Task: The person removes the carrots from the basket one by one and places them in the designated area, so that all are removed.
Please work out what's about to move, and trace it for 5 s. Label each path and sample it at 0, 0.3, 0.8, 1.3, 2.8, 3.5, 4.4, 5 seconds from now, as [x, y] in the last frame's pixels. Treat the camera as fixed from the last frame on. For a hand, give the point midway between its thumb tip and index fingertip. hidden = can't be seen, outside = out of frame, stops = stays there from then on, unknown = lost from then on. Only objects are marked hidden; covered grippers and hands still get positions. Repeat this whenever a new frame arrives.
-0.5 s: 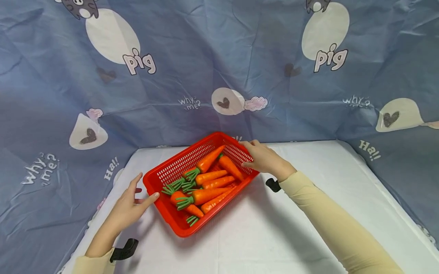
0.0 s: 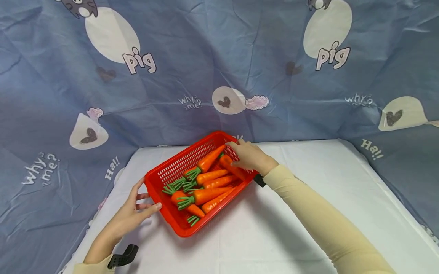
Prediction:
orange toy carrot: [210, 158] [210, 158] [210, 158] [206, 162] [207, 163] [197, 165] [197, 160] [206, 156]
right hand: [224, 155] [214, 156] [203, 157] [198, 158] [202, 160] [191, 166] [190, 160] [198, 155]

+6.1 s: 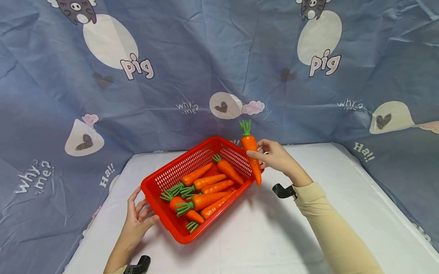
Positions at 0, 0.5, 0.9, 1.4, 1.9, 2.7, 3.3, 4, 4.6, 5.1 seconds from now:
orange toy carrot: [252, 155] [277, 160] [284, 170] [283, 179] [280, 181] stops
right hand: [246, 153] [270, 156] [278, 167] [278, 175] [277, 179] [276, 177] [276, 177] [278, 171] [275, 155] [260, 149]

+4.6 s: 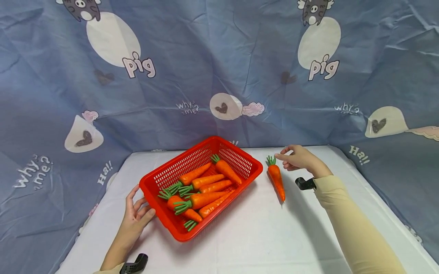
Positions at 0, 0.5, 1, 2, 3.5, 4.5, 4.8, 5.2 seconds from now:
right hand: [273, 156] [259, 150] [246, 149] [223, 156] [222, 170] stops

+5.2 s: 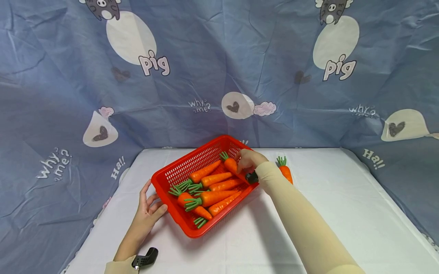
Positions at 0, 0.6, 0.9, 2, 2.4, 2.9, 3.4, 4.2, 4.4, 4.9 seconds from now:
orange toy carrot: [235, 168] [234, 166] [233, 163] [238, 153] [249, 152] [263, 153] [275, 157] [290, 168] [293, 170] [298, 175]
right hand: [231, 168] [231, 164] [230, 161] [234, 151] [244, 149] [258, 149] [270, 153] [286, 163] [289, 166] [294, 170]

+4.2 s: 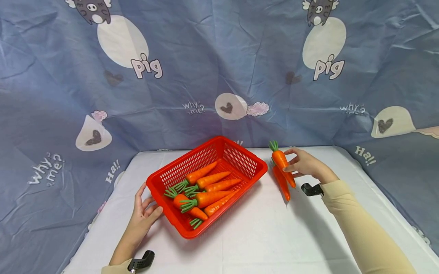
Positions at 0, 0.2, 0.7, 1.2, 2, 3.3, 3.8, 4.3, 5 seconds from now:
orange toy carrot: [283, 167] [286, 168] [292, 173] [295, 176] [295, 181] [295, 182] [292, 181] stops
right hand: [279, 162] [282, 164] [288, 168] [291, 172] [291, 177] [291, 175] [291, 170] [281, 161] [260, 157]

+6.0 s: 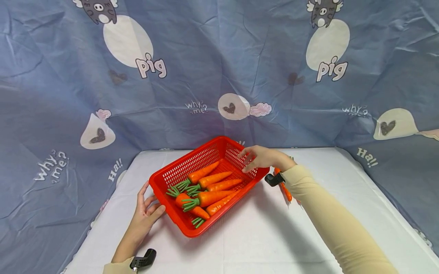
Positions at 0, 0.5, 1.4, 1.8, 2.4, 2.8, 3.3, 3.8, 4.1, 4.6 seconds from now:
orange toy carrot: [213, 197] [213, 197] [213, 197] [212, 197] [210, 197] [210, 197] [206, 195] [200, 195] [199, 191] [202, 184]
right hand: [235, 165] [220, 172] [203, 193] [201, 197] [201, 199] [200, 199] [194, 196] [187, 195] [186, 191] [190, 181]

